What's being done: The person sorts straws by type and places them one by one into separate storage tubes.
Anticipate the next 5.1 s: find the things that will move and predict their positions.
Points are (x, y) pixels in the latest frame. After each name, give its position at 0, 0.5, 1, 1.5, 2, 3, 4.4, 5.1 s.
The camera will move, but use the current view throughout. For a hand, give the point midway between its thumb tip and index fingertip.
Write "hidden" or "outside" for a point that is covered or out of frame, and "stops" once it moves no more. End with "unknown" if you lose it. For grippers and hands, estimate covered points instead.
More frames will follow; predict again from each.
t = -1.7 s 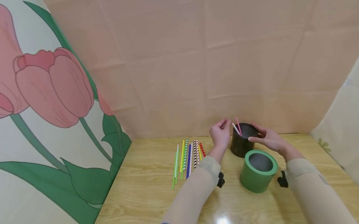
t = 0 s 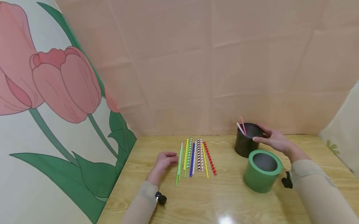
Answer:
green straw: (178, 168) (178, 168) (177, 167) (175, 168) (171, 168) (170, 167) (172, 153) (179, 146)
left hand: (184, 157) (185, 162) (183, 164) (182, 164) (179, 165) (178, 163) (179, 149) (186, 146)

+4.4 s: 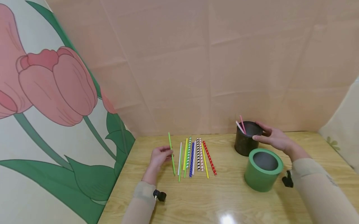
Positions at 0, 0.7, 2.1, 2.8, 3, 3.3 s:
green straw: (172, 154) (178, 146) (212, 140) (217, 135) (216, 133) (220, 131)
left hand: (178, 149) (185, 146) (217, 136) (219, 131) (219, 129) (222, 126)

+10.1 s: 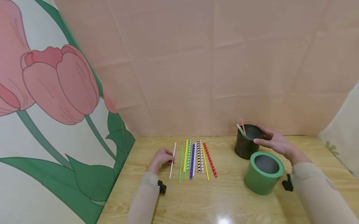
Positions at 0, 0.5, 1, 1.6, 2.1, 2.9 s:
left hand: (181, 158) (179, 158) (179, 158) (176, 153) (174, 154) (179, 151)

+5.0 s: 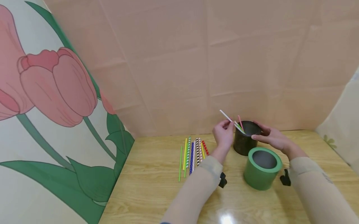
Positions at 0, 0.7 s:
white straw: (232, 121) (247, 131)

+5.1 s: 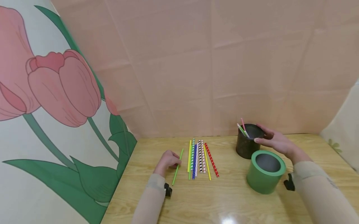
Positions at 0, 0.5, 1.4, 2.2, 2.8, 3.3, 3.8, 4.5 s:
green straw: (178, 167) (178, 165) (180, 158) (202, 136) (223, 125) (231, 124) (235, 124) (241, 130)
left hand: (187, 162) (186, 160) (186, 152) (208, 134) (228, 123) (236, 123) (241, 121) (245, 126)

